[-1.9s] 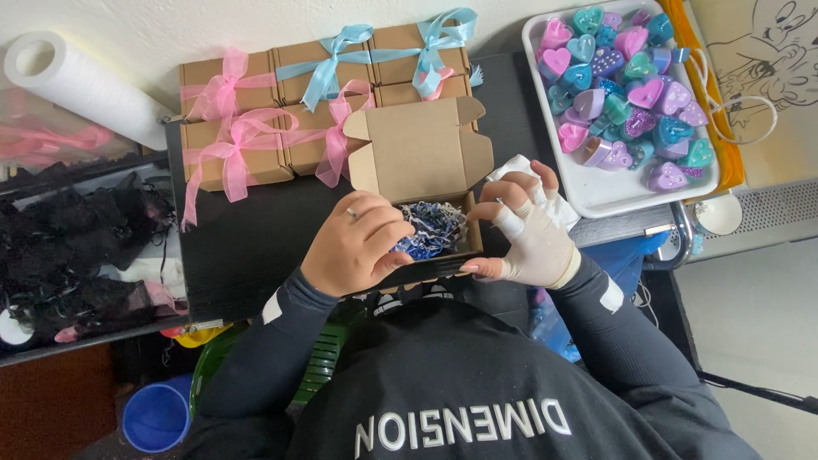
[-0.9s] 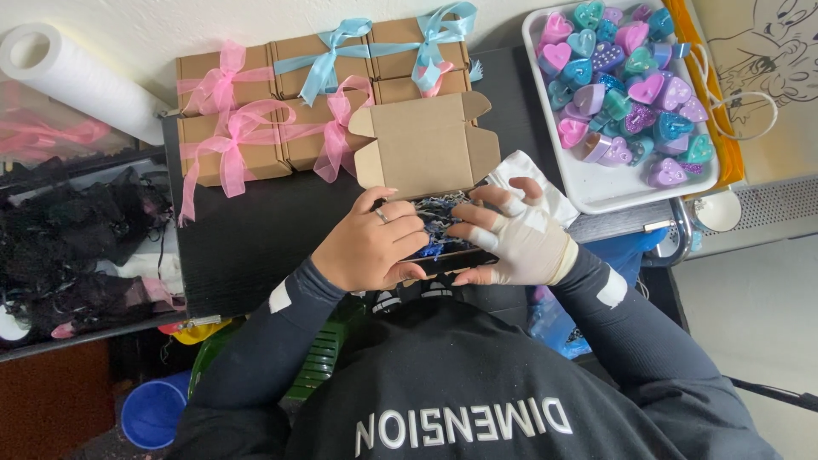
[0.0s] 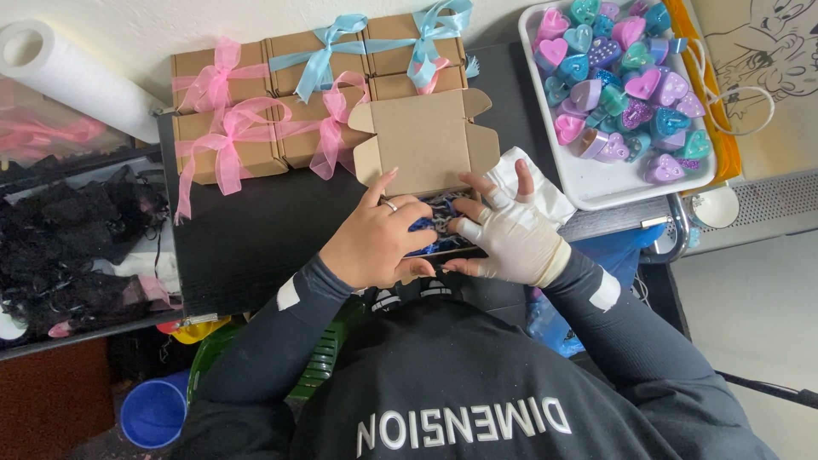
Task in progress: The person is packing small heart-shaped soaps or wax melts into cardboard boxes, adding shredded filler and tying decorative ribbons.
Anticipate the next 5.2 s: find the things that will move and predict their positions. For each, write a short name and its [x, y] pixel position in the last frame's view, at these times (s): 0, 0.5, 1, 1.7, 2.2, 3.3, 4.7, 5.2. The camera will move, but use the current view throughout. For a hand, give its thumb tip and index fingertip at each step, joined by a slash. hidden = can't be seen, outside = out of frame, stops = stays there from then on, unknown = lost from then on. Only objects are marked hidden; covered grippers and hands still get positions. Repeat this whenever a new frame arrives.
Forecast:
open cardboard box: [428, 180] [429, 179] [426, 177] [427, 180] [423, 153] stops
blue and white shredded filler: [438, 224] [441, 225] [439, 221] [433, 226] [432, 197] stops
white wiping tissue: [534, 183] [534, 183] [534, 183] [534, 183] [514, 178] hidden [463, 238] [467, 281]
gold-topped lilac heart soap: [591, 143] [591, 143] [591, 143] [591, 143] [591, 143] [607, 147] [444, 263] [441, 295]
left hand: [438, 277]/[429, 240] [424, 272]/[428, 215] [428, 272]/[426, 239] [408, 243]/[399, 227] [435, 273]/[423, 238] [423, 236]/[402, 203] [454, 283]/[438, 236] [471, 315]/[450, 259]
right hand: [448, 270]/[458, 227] [466, 264]/[467, 216] [466, 249]/[473, 222] [455, 256]/[472, 207] [514, 203]/[521, 166] [583, 157]/[610, 124] [469, 248]/[468, 220] [462, 285]/[460, 262]

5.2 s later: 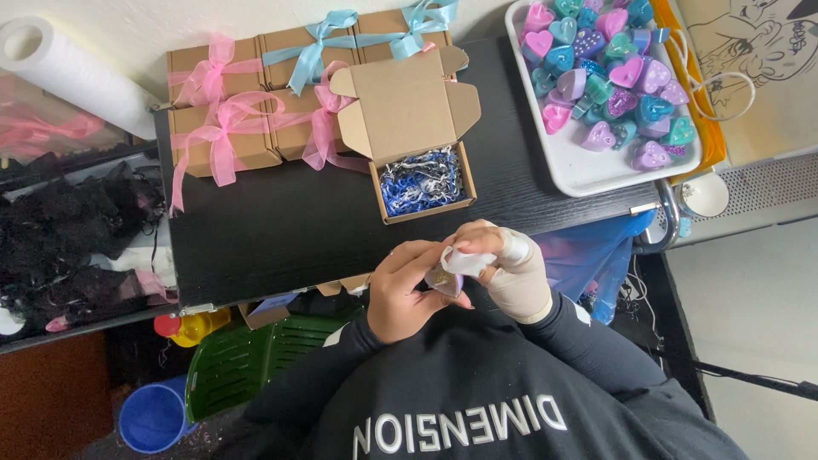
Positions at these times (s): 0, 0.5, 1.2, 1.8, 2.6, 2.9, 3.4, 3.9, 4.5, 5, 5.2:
white wiping tissue: [468, 261] [474, 273] [481, 295] [551, 221] [620, 147] [616, 152] [472, 253] [482, 224] [458, 256] [458, 269] [453, 311]
gold-topped lilac heart soap: [442, 280] [424, 268] [463, 271] [404, 228] [374, 217] stops
purple heart soap: [598, 137] [598, 137] [598, 137] [598, 137] [612, 131] [604, 137] [443, 242] [431, 277] [441, 278] [427, 262] [414, 256]
left hand: [472, 301]/[451, 244] [455, 292]/[433, 234] [479, 314]/[481, 244] [418, 257]/[405, 208] [378, 234]/[369, 195] [382, 238]/[363, 194] [405, 248]/[397, 218] [420, 276]/[428, 233] [435, 286]/[416, 216] [428, 279]/[430, 236] [414, 272]/[414, 230]
right hand: [463, 272]/[461, 248] [474, 296]/[460, 284] [492, 272]/[444, 259] [541, 196]/[545, 195] [589, 141]/[627, 151] [587, 149]/[625, 149] [449, 263]/[456, 222] [473, 241]/[475, 194] [458, 277]/[449, 230] [460, 278]/[462, 263] [466, 301]/[455, 289]

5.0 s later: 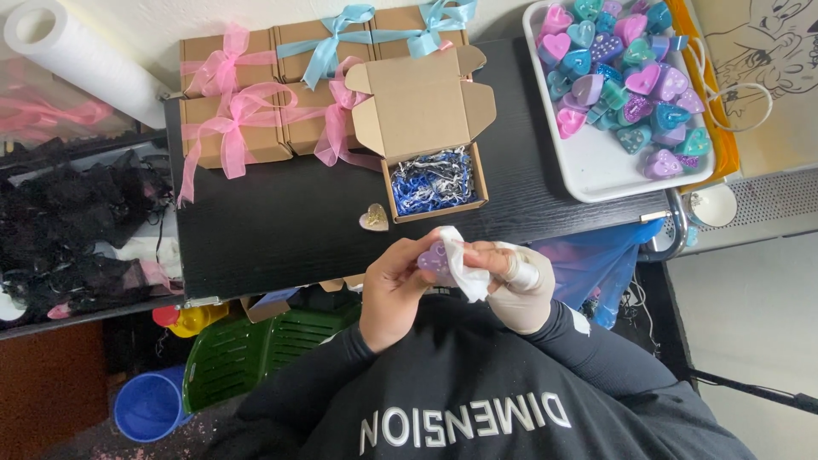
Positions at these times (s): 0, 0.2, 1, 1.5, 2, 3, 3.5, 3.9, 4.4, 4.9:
white wiping tissue: [465, 266] [459, 307] [481, 292] [489, 297] [520, 180] [523, 140] [538, 145] stops
purple heart soap: [433, 258] [421, 251] [469, 268] [455, 273] [342, 234] [351, 230] [360, 229] stops
left hand: [434, 275]/[437, 232] [420, 267]/[421, 225] [470, 293]/[478, 245] [470, 297]/[463, 249] [361, 250]/[336, 220] [364, 247]/[345, 217] [344, 255]/[322, 214] [141, 253]/[122, 237] [150, 264]/[140, 253] [63, 246]/[68, 246]
right hand: [466, 276]/[468, 260] [471, 299]/[460, 286] [495, 259]/[456, 257] [479, 259]/[462, 276] [540, 191]/[528, 178] [523, 185]/[534, 140] [513, 209]/[505, 163] [525, 204]/[505, 177] [532, 209]/[514, 188] [528, 205]/[510, 183]

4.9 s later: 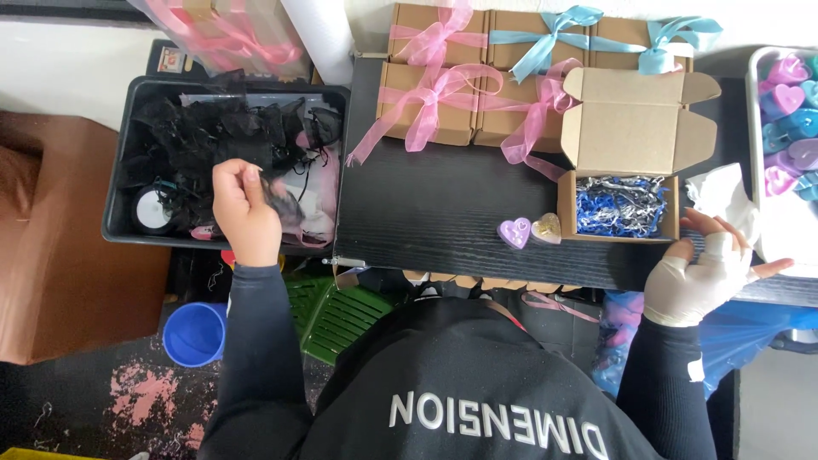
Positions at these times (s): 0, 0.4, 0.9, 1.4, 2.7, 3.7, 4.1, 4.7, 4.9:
blue and white shredded filler: [620, 206] [620, 206] [620, 206] [620, 206] [620, 206] [620, 206] [620, 206] [620, 206] [638, 193]
black organza drawstring pouch: [280, 199] [273, 146] [273, 158] [293, 169] [514, 294] [583, 331] [561, 278] [520, 273] [508, 267]
left hand: [253, 168]/[254, 169] [292, 158]/[270, 154] [273, 165]/[257, 159] [263, 155]/[279, 154] [501, 293]/[511, 276] [563, 300]/[554, 284] [577, 291]/[568, 223] [515, 297]/[530, 251] [505, 281]/[515, 246]
right hand: [690, 258]/[677, 231] [686, 255]/[675, 231] [686, 255]/[675, 233] [695, 257]/[692, 237] [522, 303]/[543, 285] [627, 334]/[645, 325] [590, 321]/[610, 307] [556, 306]/[577, 235] [558, 262]/[561, 208]

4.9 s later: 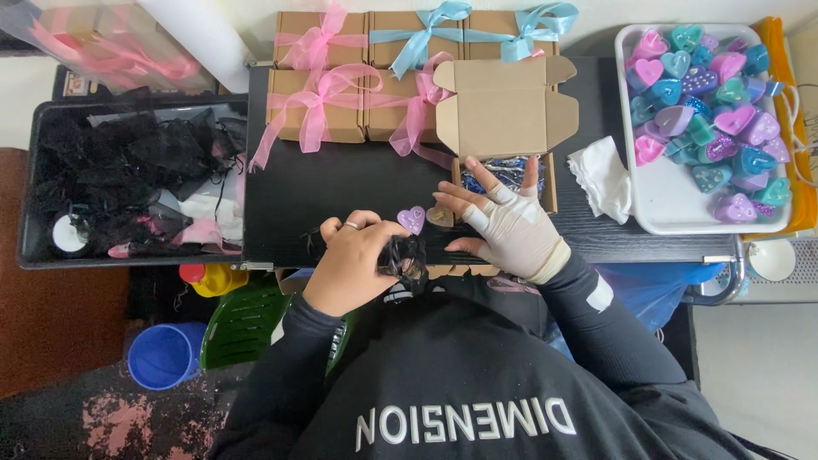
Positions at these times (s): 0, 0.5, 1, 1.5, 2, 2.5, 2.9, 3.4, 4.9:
open cardboard box: [505, 141] [528, 139] [538, 140] stops
blue and white shredded filler: [510, 175] [525, 173] [536, 182] stops
gold-topped lilac heart soap: [440, 215] [440, 215] [444, 223] [449, 231] [454, 239] [487, 250] [468, 249] [450, 246] [466, 249]
black organza drawstring pouch: [403, 258] [400, 245] [395, 243] [402, 241] [419, 239] [453, 249] [449, 252] [453, 247] [467, 245]
left hand: [403, 272]/[405, 237] [405, 260]/[399, 229] [402, 263]/[399, 227] [405, 261]/[402, 224] [413, 260]/[412, 224] [461, 266]/[462, 230] [460, 266]/[456, 231] [454, 263]/[450, 226] [456, 228]/[467, 215]
right hand: [450, 248]/[441, 197] [461, 236]/[452, 191] [453, 234]/[425, 196] [452, 227]/[426, 196] [464, 243]/[448, 212] [478, 274]/[489, 233] [456, 282]/[466, 231] [446, 287]/[455, 220] [478, 258]/[467, 230]

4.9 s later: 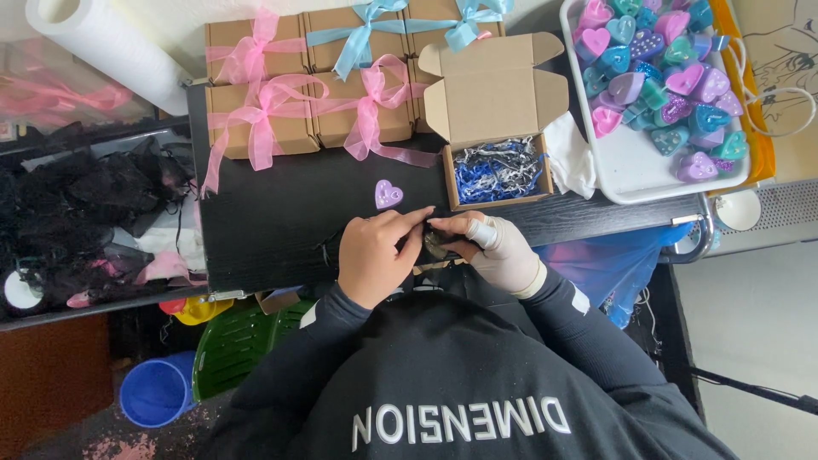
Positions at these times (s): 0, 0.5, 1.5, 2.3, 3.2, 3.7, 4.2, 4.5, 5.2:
gold-topped lilac heart soap: [436, 243] [431, 236] [437, 238] [416, 231] [422, 224] [443, 260] [453, 269] [441, 247] [452, 240]
black organza drawstring pouch: [436, 239] [434, 234] [432, 234] [420, 229] [416, 226] [450, 258] [464, 273] [453, 243] [449, 243]
left hand: [422, 224]/[431, 209] [414, 218]/[410, 217] [391, 221]/[396, 218] [352, 193]/[354, 189] [421, 237]/[387, 194] [455, 284]/[453, 235] [463, 297]/[467, 256] [459, 271]/[451, 227] [458, 253]/[445, 218]
right hand: [450, 250]/[434, 224] [464, 235]/[465, 217] [440, 232]/[449, 195] [489, 245]/[501, 241] [451, 225]/[430, 207] [470, 254]/[451, 241] [486, 273]/[476, 269] [486, 224]/[484, 219] [465, 249]/[448, 236]

